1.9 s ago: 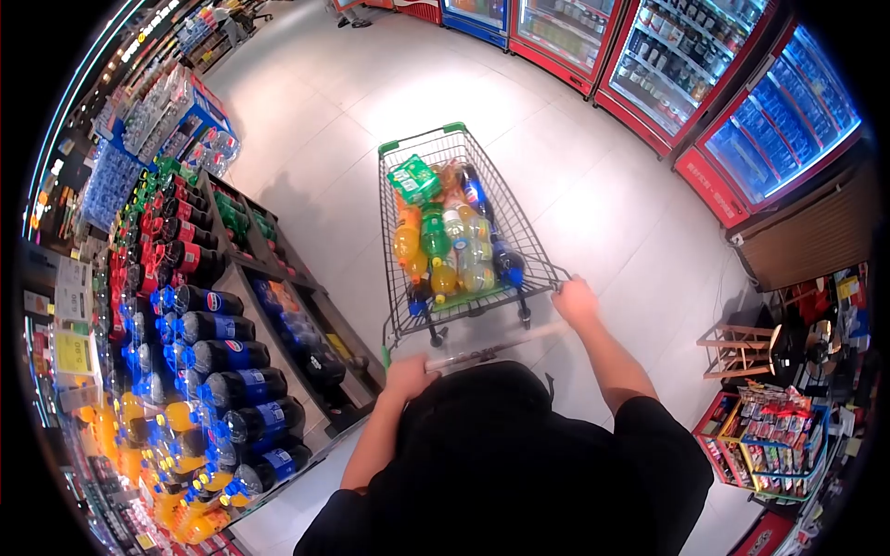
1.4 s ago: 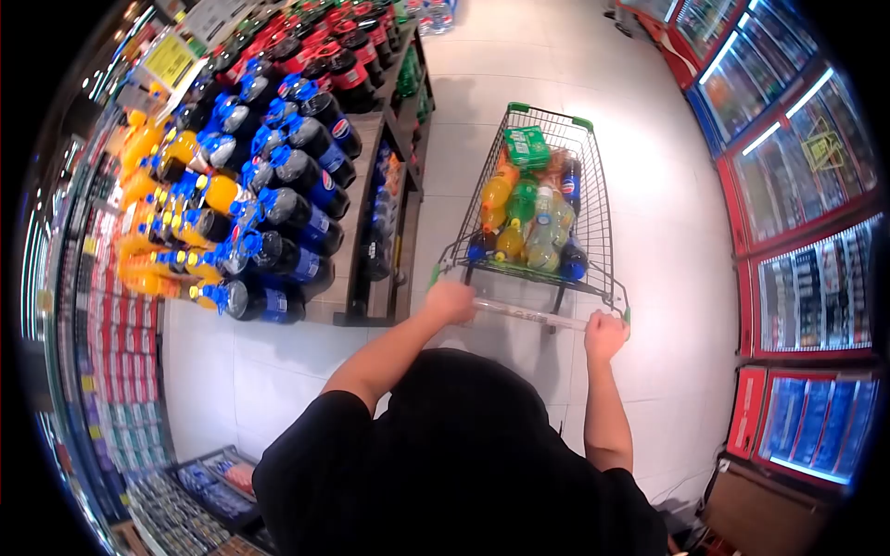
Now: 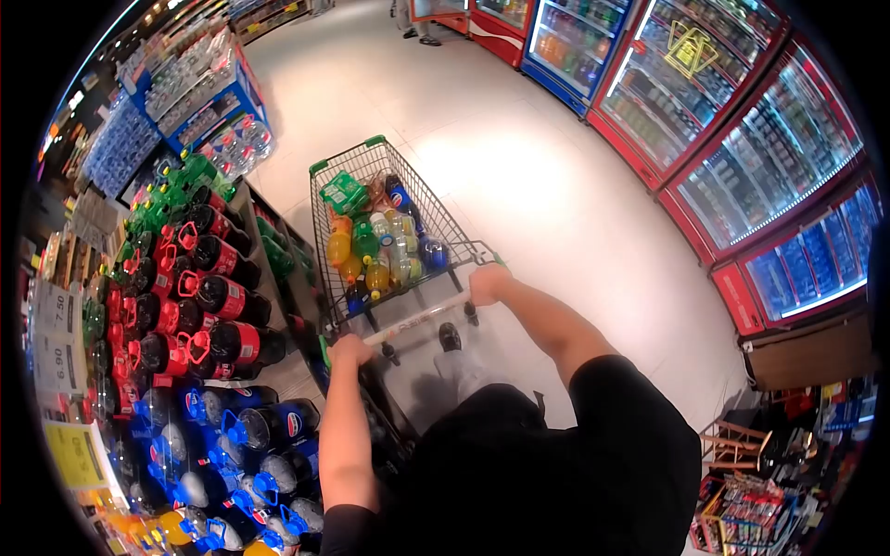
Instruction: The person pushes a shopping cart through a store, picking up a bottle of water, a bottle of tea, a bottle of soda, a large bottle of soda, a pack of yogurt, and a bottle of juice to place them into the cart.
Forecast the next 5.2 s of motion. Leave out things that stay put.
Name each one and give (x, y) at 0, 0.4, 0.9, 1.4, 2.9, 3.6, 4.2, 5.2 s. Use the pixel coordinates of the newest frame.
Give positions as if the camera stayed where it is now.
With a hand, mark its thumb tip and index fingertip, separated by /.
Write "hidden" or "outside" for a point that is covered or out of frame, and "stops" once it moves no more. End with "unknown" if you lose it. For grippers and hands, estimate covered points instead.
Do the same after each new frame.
wire shopping cart with green trim: (387, 239) (351, 193) (322, 149) (302, 120) (274, 63) (270, 47) (264, 43) (259, 32)
left hand: (371, 350)/(357, 343) (341, 290)/(334, 291) (303, 226)/(301, 229) (294, 178)/(292, 183) (262, 93)/(261, 97) (262, 65)/(262, 69) (258, 55)/(257, 59) (250, 46)/(250, 49)
right hand: (480, 293)/(483, 289) (442, 232)/(447, 228) (394, 176)/(401, 174) (371, 133)/(378, 133) (312, 67)/(316, 66) (303, 45)/(307, 45) (295, 39)/(297, 40) (280, 31)/(283, 31)

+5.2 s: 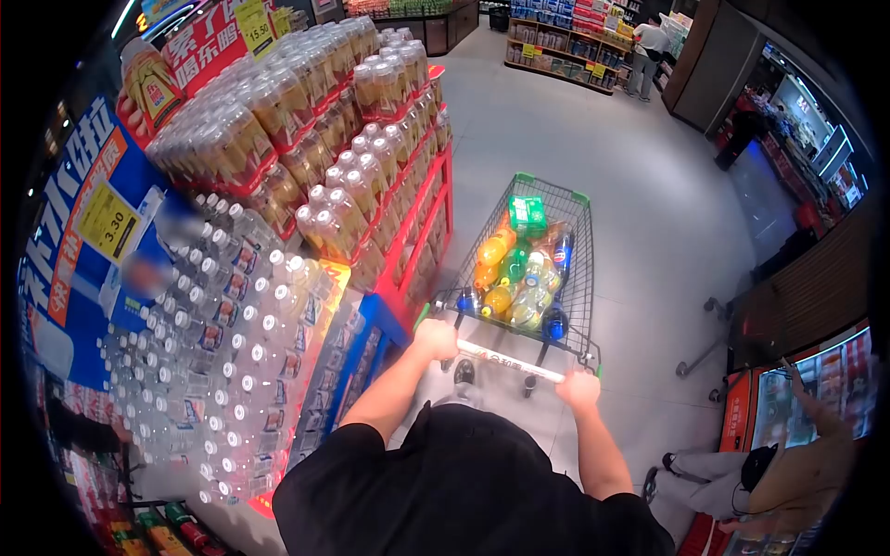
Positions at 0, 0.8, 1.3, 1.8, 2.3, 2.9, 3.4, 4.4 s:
wire shopping cart with green trim: (528, 271) (550, 198) (557, 173) (547, 162) (541, 164) (543, 160) (551, 157) (551, 157)
shrink-wrapped pack of amber drink bottles: (382, 90) (382, 90) (382, 90) (382, 90) (382, 90) (379, 84) (455, 83) (484, 93)
left hand: (451, 346)/(447, 342) (498, 232)/(492, 233) (512, 196)/(507, 197) (503, 181)/(503, 177) (405, 67)/(365, 56) (397, 82)/(347, 76) (440, 68)/(435, 76) (484, 97)/(497, 102)
right hand: (562, 379)/(569, 380) (589, 272)/(594, 274) (597, 230)/(600, 233) (508, 184)/(513, 178) (494, 182)/(500, 179) (494, 177)/(498, 182) (502, 71)/(480, 77) (534, 87)/(501, 75)

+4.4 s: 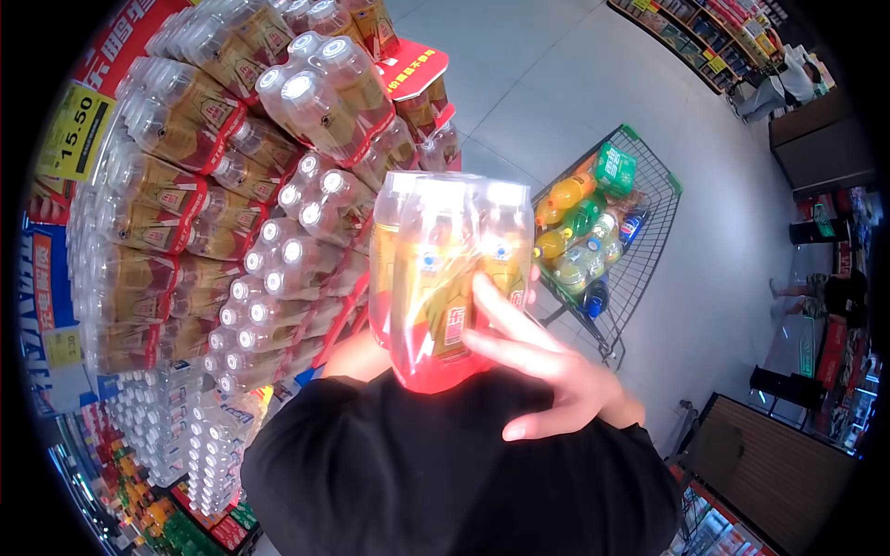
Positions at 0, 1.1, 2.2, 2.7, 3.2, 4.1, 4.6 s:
wire shopping cart with green trim: (601, 229) (601, 229) (596, 223) (605, 218) (609, 212) (582, 191) (579, 169)
shrink-wrapped pack of amber drink bottles: (448, 278) (552, 280) (626, 228) (601, 213) stops
left hand: (465, 244)/(502, 236) (554, 273)/(554, 227) (512, 280)/(493, 285) (523, 259)/(517, 254) (513, 223)/(507, 218) (518, 152)/(505, 159) (515, 134)/(504, 139)
right hand: (511, 438)/(470, 329) (602, 293)/(597, 269) (651, 219)/(637, 217) (604, 355)/(607, 352) (616, 335)/(615, 340) (597, 284)/(592, 289) (593, 274)/(592, 280)

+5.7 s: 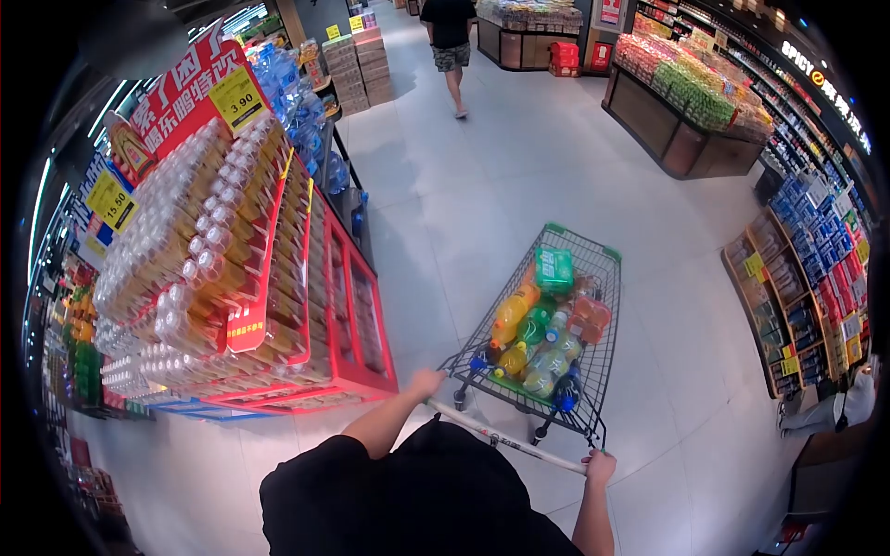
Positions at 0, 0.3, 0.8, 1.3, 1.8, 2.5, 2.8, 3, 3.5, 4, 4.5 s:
wire shopping cart with green trim: (545, 331) (530, 295) (502, 230) (479, 180) (459, 143) (430, 115) (424, 109) (421, 102) (405, 91) (386, 91) (369, 91)
left hand: (446, 371)/(437, 379) (447, 355)/(438, 362) (446, 298)/(442, 306) (436, 244)/(431, 256) (419, 197)/(419, 207) (393, 151)/(394, 158) (388, 148)/(390, 153) (389, 139)/(390, 147) (372, 124)/(371, 133) (359, 123)/(360, 130) (355, 118)/(357, 122)
right hand: (594, 449)/(590, 453) (607, 392)/(606, 396) (598, 298)/(600, 302) (570, 217)/(577, 220) (536, 166)/(541, 170) (491, 138)/(504, 145) (483, 131)/(494, 134) (478, 118)/(491, 119) (448, 106)/(449, 109) (430, 99)/(432, 102) (417, 91)/(432, 88)

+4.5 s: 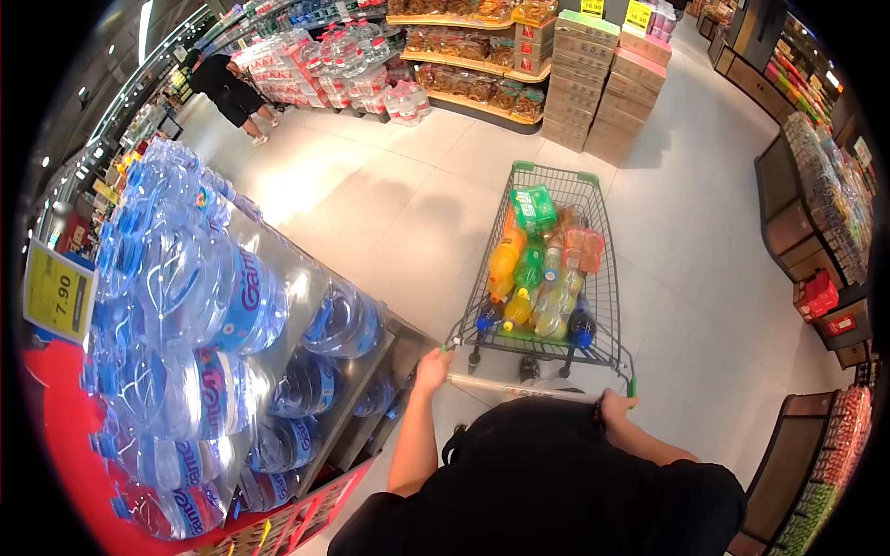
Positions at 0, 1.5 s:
wire shopping cart with green trim: (545, 267) (415, 175)
left hand: (451, 350)/(450, 356) (412, 273)/(416, 281)
right hand: (606, 390)/(635, 395) (523, 168)/(531, 166)

